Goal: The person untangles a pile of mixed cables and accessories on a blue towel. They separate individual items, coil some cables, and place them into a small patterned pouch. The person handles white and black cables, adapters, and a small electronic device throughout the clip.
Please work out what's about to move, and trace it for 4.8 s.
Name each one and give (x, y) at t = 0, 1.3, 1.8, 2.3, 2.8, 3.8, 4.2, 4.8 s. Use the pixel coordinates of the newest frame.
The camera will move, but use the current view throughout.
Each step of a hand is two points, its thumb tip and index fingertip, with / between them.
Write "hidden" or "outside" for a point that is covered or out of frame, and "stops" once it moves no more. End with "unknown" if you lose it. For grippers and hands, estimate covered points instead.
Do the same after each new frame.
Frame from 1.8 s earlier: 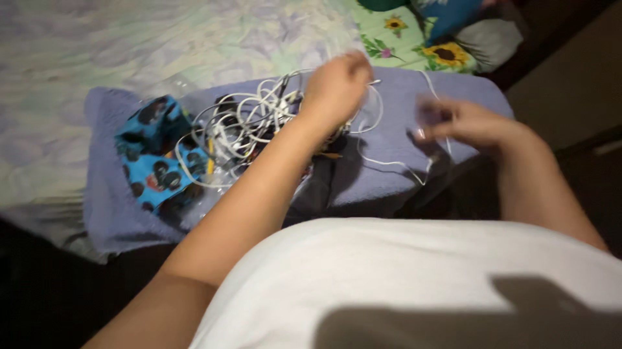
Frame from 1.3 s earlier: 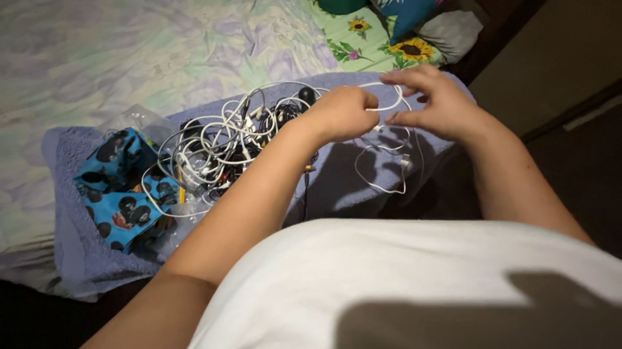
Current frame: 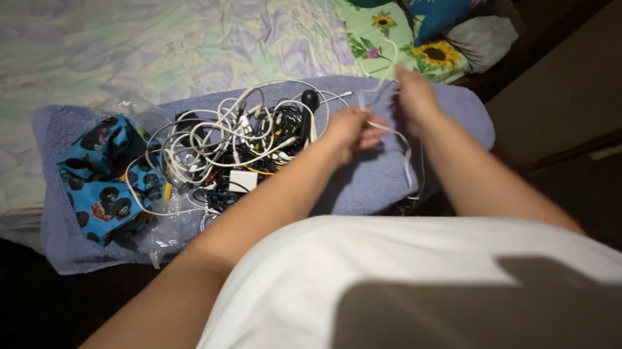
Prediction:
tangled pile of cables: (231, 153) (231, 153) (219, 149) (219, 154) (241, 169) (192, 170) (247, 162) (242, 172)
thin white cable: (398, 136) (365, 148) stops
white USB cable: hidden hidden hidden hidden (223, 121) (268, 115) (386, 50) (318, 132)
left hand: (368, 112)/(375, 114) (305, 138)/(307, 127) (286, 188)/(291, 158) (284, 182)/(285, 159) (205, 139)/(201, 132) (247, 124)/(243, 119) (232, 160)/(229, 153) (220, 161)/(222, 155)
right hand: (396, 69)/(388, 83) (338, 111)/(342, 104) (319, 134)/(316, 125) (358, 96)/(355, 95) (245, 147)/(241, 128) (293, 130)/(290, 90) (394, 58)/(397, 56) (259, 144)/(247, 113)

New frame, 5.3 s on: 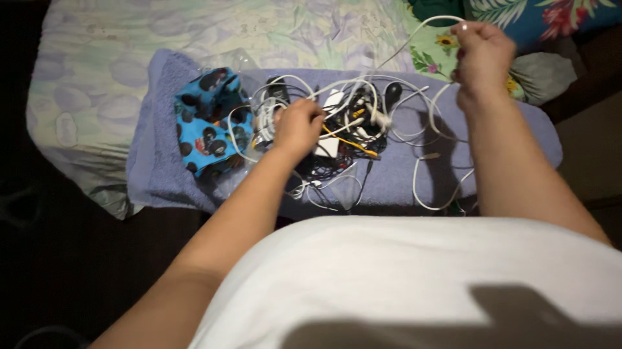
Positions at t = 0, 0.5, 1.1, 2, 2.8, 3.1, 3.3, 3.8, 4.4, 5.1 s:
tangled pile of cables: (326, 136) (299, 127) (311, 125) (314, 124) (298, 126) (287, 119) (289, 120) (309, 135) (304, 146) (319, 130)
white USB cable: (455, 19) (405, 71) (473, 99) (488, 137) (507, 75) (462, 130) (466, 138) (468, 133) stops
thick white USB cable: hidden hidden hidden hidden hidden hidden hidden (320, 127) (305, 119) (371, 94)
left hand: (323, 119)/(321, 117) (387, 96)/(383, 66) (380, 105)/(383, 100) (463, 84)/(457, 78) (387, 104)/(385, 95) (358, 108)/(354, 97) (352, 124)/(349, 109) (291, 114)/(301, 105) (299, 122)/(293, 117) (311, 116)/(295, 112)
right hand: (451, 32)/(448, 34) (415, 79)/(408, 80) (490, 107)/(480, 111) (483, 168)/(495, 136) (511, 42)/(509, 32) (437, 88)/(448, 87) (436, 95)/(445, 82) (350, 106)/(347, 99) (309, 131)/(311, 120) (440, 81)/(437, 88)

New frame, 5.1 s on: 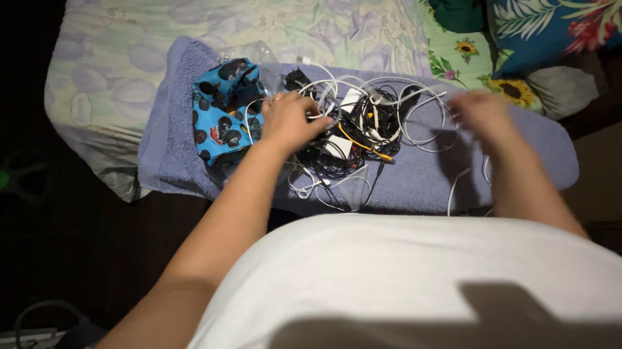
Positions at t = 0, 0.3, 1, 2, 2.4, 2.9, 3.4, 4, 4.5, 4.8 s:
tangled pile of cables: (335, 136) (335, 137) (331, 138) (337, 142) (329, 139) (324, 139) (329, 142) (333, 141) (305, 135) (305, 135)
thick white USB cable: (389, 101) (337, 86) (408, 109) (352, 107) (410, 77) (448, 97) (371, 112) (473, 92) (454, 93) (487, 114)
left hand: (328, 121)/(312, 116) (330, 123)/(320, 112) (308, 127)/(301, 124) (340, 132)/(336, 128) (312, 118)/(308, 111) (293, 110)/(294, 101) (308, 108)/(307, 98) (322, 104)/(328, 82) (450, 102)/(449, 108) (479, 97)/(477, 101)
right hand: (462, 92)/(457, 99) (373, 120)/(371, 76) (443, 76)/(441, 76) (365, 131)/(364, 122) (432, 72)/(434, 68) (460, 107)/(478, 96) (373, 119)/(375, 113) (503, 59)/(496, 61) (456, 114)/(453, 93) (476, 130)/(495, 97)

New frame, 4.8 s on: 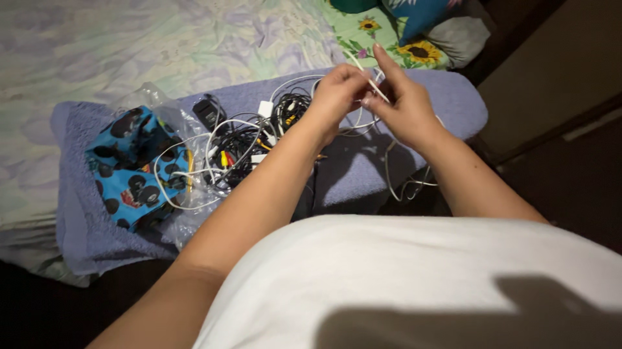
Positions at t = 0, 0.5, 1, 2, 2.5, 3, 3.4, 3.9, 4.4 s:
thick white USB cable: (374, 87) (428, 65) (403, 53) (433, 44) (427, 55) (420, 80) (424, 109) (396, 92) (406, 76)
left hand: (363, 73)/(364, 78) (380, 64)/(379, 56) (359, 51)/(363, 45) (394, 27)/(378, 13) (383, 25)/(361, 8) (404, 91)/(400, 94) (392, 75)/(392, 72) (372, 63)/(371, 61) (376, 39)/(365, 27)
right hand: (369, 105)/(374, 70) (426, 99)/(417, 97) (403, 76)/(401, 80) (437, 82)/(427, 84) (418, 98)/(422, 86) (408, 121)/(411, 103) (463, 171)/(461, 156) (456, 113)/(457, 106) (408, 101)/(401, 98)

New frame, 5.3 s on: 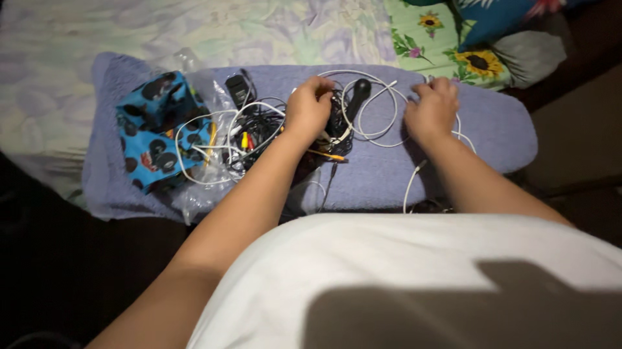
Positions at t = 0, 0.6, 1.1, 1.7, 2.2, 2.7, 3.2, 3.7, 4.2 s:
tangled pile of cables: (258, 136) (260, 135) (256, 133) (286, 154) (286, 154) (281, 156) (252, 135) stops
thick white USB cable: (428, 87) (407, 139) stops
white charger with cable: (364, 75) (364, 75) (423, 58) (321, 94) (358, 94) (363, 98) (386, 118) (421, 112) (412, 169)
black microphone with bundled cord: (358, 97) (359, 96) (352, 122) (330, 142) (330, 142) (330, 142) (319, 133) (344, 105) (337, 101)
left hand: (329, 94)/(331, 86) (339, 126)/(350, 104) (328, 87)/(331, 100) (285, 65)/(296, 61) (357, 116)/(358, 115) (290, 101)/(282, 95) (331, 82)/(329, 74) (332, 137)/(326, 104) (317, 117)/(316, 91)
right hand: (408, 107)/(408, 96) (353, 130)/(362, 127) (431, 18)/(431, 24) (342, 129)/(342, 135) (379, 56)/(379, 58) (447, 71)/(448, 75) (418, 70)/(416, 78) (477, 63)/(477, 66) (431, 157)/(469, 116)

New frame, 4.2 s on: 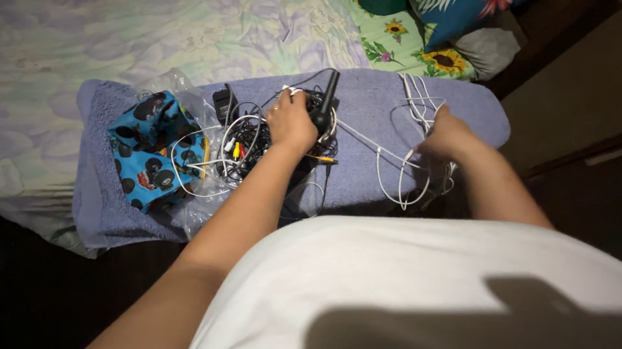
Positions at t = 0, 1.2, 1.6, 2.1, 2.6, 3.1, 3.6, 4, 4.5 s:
tangled pile of cables: (249, 143) (249, 143) (249, 143) (237, 151) (265, 159) (274, 162) stops
white charger with cable: (403, 158) (380, 85) (372, 85) stops
black microphone with bundled cord: (326, 103) (315, 98) (314, 98) (307, 101) (315, 96) stops
white charging cable: (173, 157) (173, 157) (173, 157) (173, 157) (227, 136) (273, 126) (334, 108) (294, 123) (308, 116)
left hand: (306, 122)/(302, 97) (322, 127)/(298, 95) (319, 125)/(303, 96) (277, 129)/(275, 110) (238, 143)/(230, 138) (276, 133)/(269, 130) (266, 116)/(260, 121) (277, 79)/(273, 91) (273, 111)/(253, 127)
right hand: (418, 147)/(447, 104) (422, 112)/(424, 111) (397, 124)/(410, 102) (315, 132)/(320, 99) (330, 109)/(325, 95) (290, 126)/(292, 121) (365, 101)/(370, 89) (299, 123)/(302, 120) (326, 117)/(325, 106)

